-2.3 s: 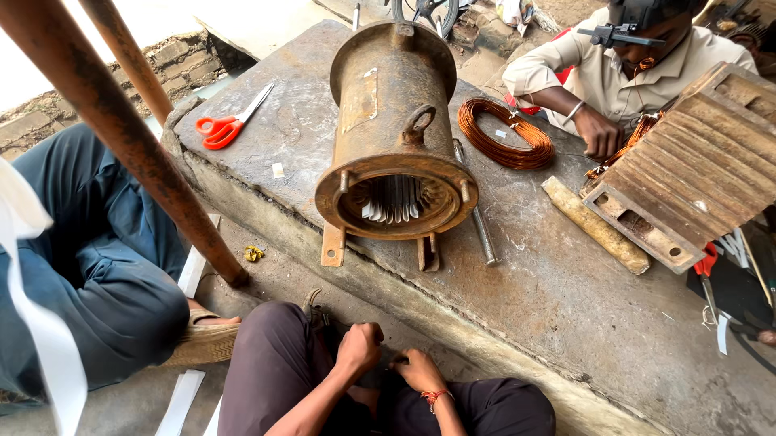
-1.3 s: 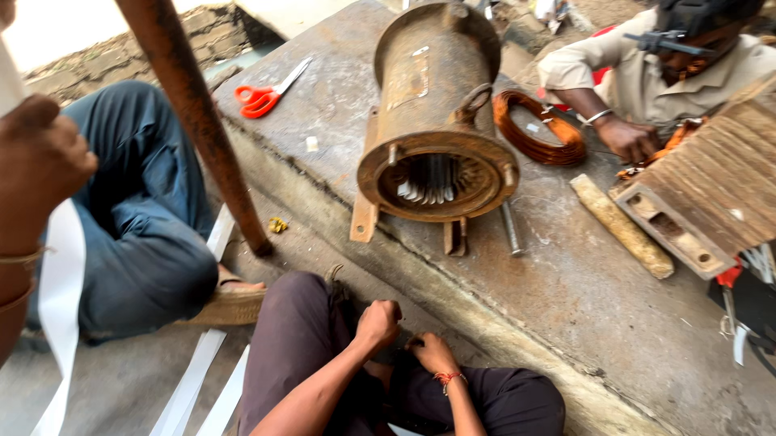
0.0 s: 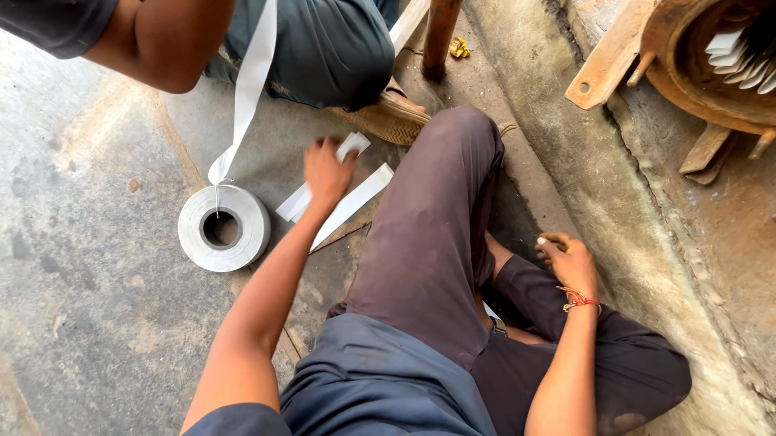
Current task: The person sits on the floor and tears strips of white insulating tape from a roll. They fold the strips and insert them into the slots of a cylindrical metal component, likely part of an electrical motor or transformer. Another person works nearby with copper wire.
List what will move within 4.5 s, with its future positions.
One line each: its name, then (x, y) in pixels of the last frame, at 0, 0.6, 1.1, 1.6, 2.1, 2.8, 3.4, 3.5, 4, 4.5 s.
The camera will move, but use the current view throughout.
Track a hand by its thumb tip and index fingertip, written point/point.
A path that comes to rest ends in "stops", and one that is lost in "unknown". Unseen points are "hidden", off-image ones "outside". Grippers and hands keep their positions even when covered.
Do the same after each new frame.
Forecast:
bunch of white insulating strips: (323, 178) (342, 196) (350, 197) (345, 166) (574, 206) (555, 206) (545, 200) (540, 198) (542, 195) (538, 176)
left hand: (358, 147)/(336, 138) (364, 199)/(346, 172) (365, 195)/(355, 182) (359, 162)/(355, 156) (594, 173)/(609, 187) (576, 132)/(579, 154) (554, 118)/(564, 140) (546, 112)/(558, 134) (541, 109)/(558, 128) (531, 105)/(550, 125)
right hand: (541, 241)/(539, 237) (543, 242)/(543, 239) (542, 240)/(544, 237) (544, 241)/(544, 237) (537, 246)/(553, 209) (537, 258)/(541, 248) (554, 260)/(551, 255) (553, 257)/(553, 258) (562, 252)/(567, 247) (568, 261)/(572, 260)

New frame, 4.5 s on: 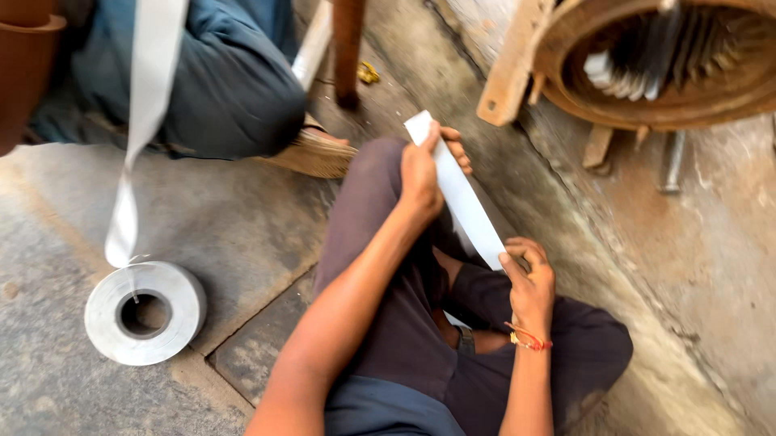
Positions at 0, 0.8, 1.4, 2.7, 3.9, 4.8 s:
bunch of white insulating strips: (456, 191) (450, 190) (468, 199) (529, 222) (540, 227) (537, 215)
creased white insulating strip: hidden (520, 239) (489, 194) (545, 254) (544, 245) (552, 244)
left hand: (433, 126)/(454, 140) (450, 130)/(460, 150) (456, 144)/(496, 172) (547, 241)/(542, 224) (540, 239)/(544, 222) (547, 228)/(541, 218)
right hand: (503, 258)/(506, 256) (544, 258)/(545, 251) (502, 246)/(506, 237) (533, 253)/(553, 239) (527, 242)/(548, 234) (540, 237)/(556, 228)

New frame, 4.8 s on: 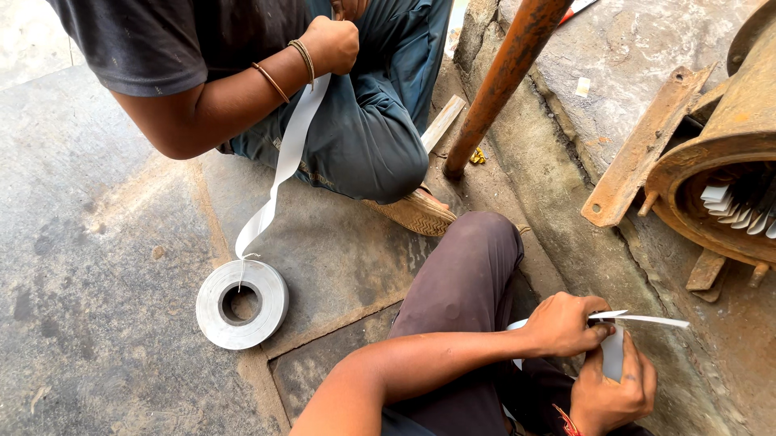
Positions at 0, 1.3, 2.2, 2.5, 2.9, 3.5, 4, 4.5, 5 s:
bunch of white insulating strips: (603, 316) (599, 316) (603, 318) (608, 322) (599, 289) (583, 258) (599, 309) (593, 308) (588, 294)
creased white insulating strip: (612, 351) (610, 340) (607, 340) (605, 346) (614, 336) (639, 341) (608, 369) (618, 376) (619, 382)
left hand: (611, 332)/(606, 321) (607, 334)/(609, 321) (610, 335)/(610, 323) (599, 330)/(605, 318) (596, 293)/(597, 288) (589, 267)/(589, 268) (587, 315)/(596, 301) (584, 319)/(598, 305) (594, 307)/(594, 302)
right hand: (601, 340)/(620, 336) (603, 342)/(613, 338) (600, 343)/(611, 336) (595, 344)/(615, 332) (609, 356)/(617, 349) (672, 386)/(690, 385) (614, 365)/(649, 368) (598, 332)/(614, 329) (600, 330)/(612, 325)

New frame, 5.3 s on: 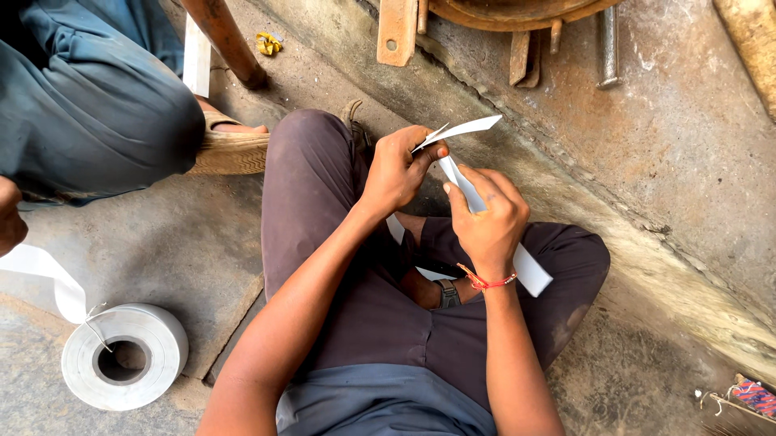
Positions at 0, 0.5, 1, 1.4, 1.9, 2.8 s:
bunch of white insulating strips: (430, 140) (435, 153) (438, 158) (439, 159) (436, 152) (429, 141)
creased white insulating strip: (490, 220) (479, 219) (474, 217) (478, 216) (491, 220) (464, 249)
left hand: (444, 151)/(438, 145) (442, 161)/(442, 157) (445, 168)/(446, 160) (445, 167)/(445, 160) (442, 161)/(440, 152) (441, 158)/(435, 153)
right hand: (453, 182)/(463, 167) (482, 177)/(476, 170) (493, 188)/(496, 175) (453, 189)/(465, 178) (452, 173)/(457, 168) (445, 179)/(448, 166)

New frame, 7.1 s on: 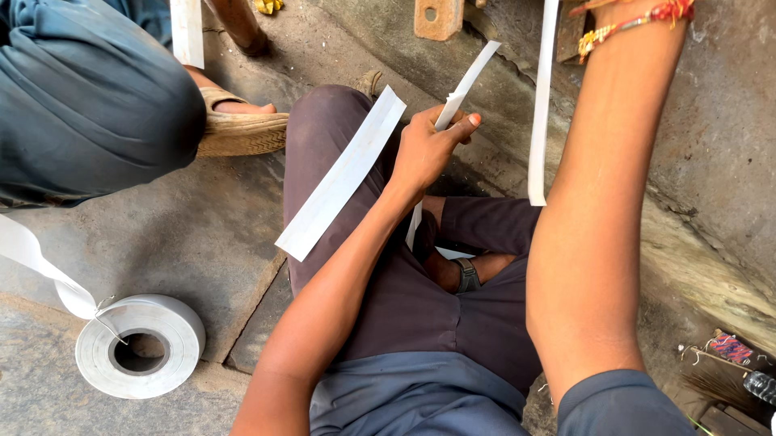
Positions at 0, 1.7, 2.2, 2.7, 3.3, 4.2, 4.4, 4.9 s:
bunch of white insulating strips: (446, 115) (528, 91) (453, 132) (462, 159) (388, 97) (384, 73) stops
creased white insulating strip: (542, 91) (516, 92) (541, 91) (567, 90) (540, 100) (623, 10) (630, 11) (619, 9)
left hand: (477, 117)/(466, 138) (588, 57)/(574, 34) (495, 106)/(482, 92) (511, 129)/(493, 112) (424, 72)/(390, 96) (409, 61)/(384, 76) stops
right hand: outside (559, 9)/(555, 30) unknown

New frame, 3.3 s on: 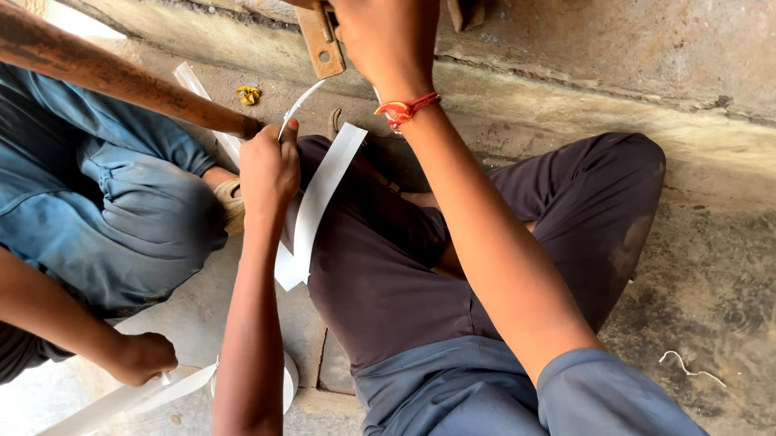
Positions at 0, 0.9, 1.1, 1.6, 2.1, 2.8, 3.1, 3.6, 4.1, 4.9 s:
bunch of white insulating strips: (280, 151) (274, 133) stops
creased white insulating strip: (377, 92) outside outside outside outside outside outside outside outside hidden
left hand: (294, 119)/(288, 148) (288, 114)/(278, 135) stops
right hand: outside (343, 6)/(348, 11) outside outside (369, 15)/(344, 34) outside outside outside outside outside

